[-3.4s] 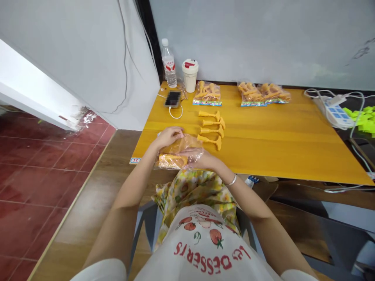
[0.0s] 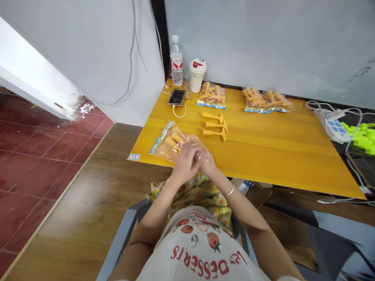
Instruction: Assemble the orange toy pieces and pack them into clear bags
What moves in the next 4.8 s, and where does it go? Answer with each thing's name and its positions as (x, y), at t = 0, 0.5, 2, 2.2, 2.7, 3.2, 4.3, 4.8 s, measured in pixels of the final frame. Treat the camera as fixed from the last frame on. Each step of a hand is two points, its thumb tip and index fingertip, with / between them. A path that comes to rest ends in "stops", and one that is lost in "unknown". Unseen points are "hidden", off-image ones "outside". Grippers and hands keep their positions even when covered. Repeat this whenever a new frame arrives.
clear plastic bag with blue header: (176, 144) (177, 146) (181, 142) (181, 142) (181, 143) (180, 145) (180, 144) (183, 147)
orange toy piece: (190, 154) (182, 149) (181, 140) (182, 139) (183, 134) (178, 138) stops
orange toy piece: (216, 133) (216, 133) (216, 133) (216, 133) (216, 133) (216, 133) (214, 141) (201, 147)
left hand: (202, 156)/(202, 151) (193, 136)/(193, 137) (205, 155)/(200, 139) (198, 148)/(201, 138) (200, 152)/(205, 142) (201, 155)/(200, 143) (207, 147)/(200, 146) (208, 151)/(213, 150)

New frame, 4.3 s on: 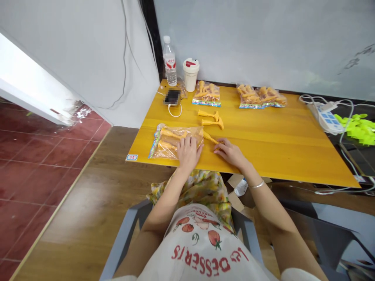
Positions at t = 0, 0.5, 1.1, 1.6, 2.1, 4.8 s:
orange toy piece: (211, 139) (198, 145) hidden hidden hidden hidden
left hand: (204, 145)/(197, 144) (205, 149)/(209, 147) (195, 146)/(195, 136) (181, 135)/(185, 130) (187, 139)/(189, 134) (208, 150)/(210, 143)
right hand: (216, 151)/(215, 150) (199, 154)/(197, 153) (196, 144)/(198, 133) (192, 151)/(189, 150) (198, 156)/(193, 157) unknown

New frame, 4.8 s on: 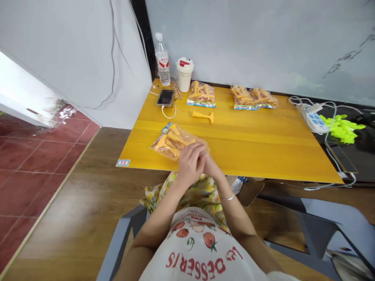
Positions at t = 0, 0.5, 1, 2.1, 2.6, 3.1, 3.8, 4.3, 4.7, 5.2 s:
clear plastic bag with blue header: (178, 144) (180, 145) (180, 145) (179, 143) (177, 143) (180, 141) (182, 143) stops
orange toy piece: (203, 116) (203, 115) (225, 118) (214, 152) hidden hidden hidden hidden hidden hidden
left hand: (204, 153)/(206, 146) (191, 140)/(189, 133) (194, 141)/(189, 132) (200, 151)/(202, 140) (201, 152)/(204, 139) (203, 155)/(199, 137) (199, 138)/(199, 128) (199, 137)/(200, 134) stops

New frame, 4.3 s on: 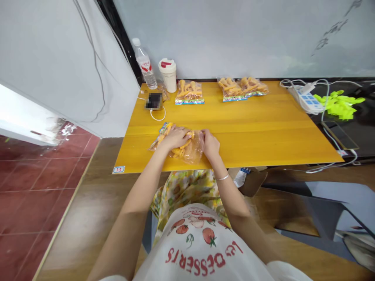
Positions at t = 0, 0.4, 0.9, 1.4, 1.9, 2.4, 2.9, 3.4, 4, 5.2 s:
clear plastic bag with blue header: (178, 143) (177, 143) (176, 143) (176, 144) (179, 144) (187, 138) (188, 133) stops
left hand: (190, 135)/(191, 132) (190, 135)/(190, 131) (189, 136)/(190, 131) (188, 136)/(189, 131) (190, 135)/(190, 131) (199, 130)/(195, 128) (188, 138)/(183, 140) (179, 157)/(184, 152) (175, 146)/(177, 151) (178, 152)/(178, 149)
right hand: (201, 133)/(201, 133) (195, 137)/(199, 129) (198, 136)/(200, 134) (198, 137)/(200, 134) (210, 131)/(208, 129) (197, 144)/(207, 134) (208, 135)/(200, 135) (212, 154)/(201, 150) (207, 144)/(206, 146) (210, 145)/(197, 139)

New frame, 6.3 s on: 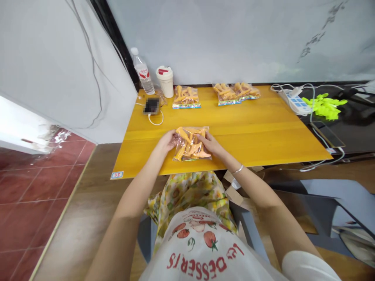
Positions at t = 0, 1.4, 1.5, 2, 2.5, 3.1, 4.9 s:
clear plastic bag with blue header: (192, 144) (205, 96) (203, 95) (202, 94) (206, 96) stops
clear plastic bag with blue header: (226, 94) (226, 94) (226, 94) (226, 94) (231, 96) (200, 134) (195, 143)
bunch of orange toy pieces: (226, 92) (226, 92) (226, 92) (226, 92) (230, 94) (197, 135) (192, 144)
left hand: (179, 130)/(179, 131) (186, 120)/(188, 127) (186, 120)/(188, 127) (186, 120)/(187, 128) (186, 119)/(187, 127) (181, 122)/(181, 126) (180, 136)/(181, 138)
right hand: (196, 135)/(196, 134) (205, 89)/(209, 92) (202, 88)/(205, 86) (202, 90)/(203, 84) (227, 101)/(229, 97) (203, 134)/(200, 127) (197, 151)/(198, 135)

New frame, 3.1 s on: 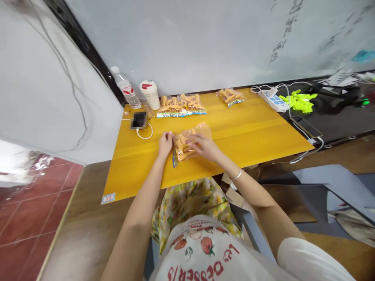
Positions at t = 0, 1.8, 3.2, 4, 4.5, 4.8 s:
clear plastic bag with blue header: (190, 142) (186, 151) (176, 149) (131, 132) (172, 119) (209, 82)
bunch of orange toy pieces: (187, 144) (184, 152) (179, 150) (185, 146) (191, 146) (191, 146)
left hand: (170, 132)/(171, 136) (171, 146)/(172, 148) (156, 143)/(158, 144) (93, 144)/(88, 141) (168, 132)/(167, 128) (158, 134)/(155, 132)
right hand: (193, 143)/(189, 136) (190, 160)/(188, 144) (182, 158)/(180, 147) (190, 153)/(189, 144) (181, 128)/(185, 121) (211, 104)/(216, 100)

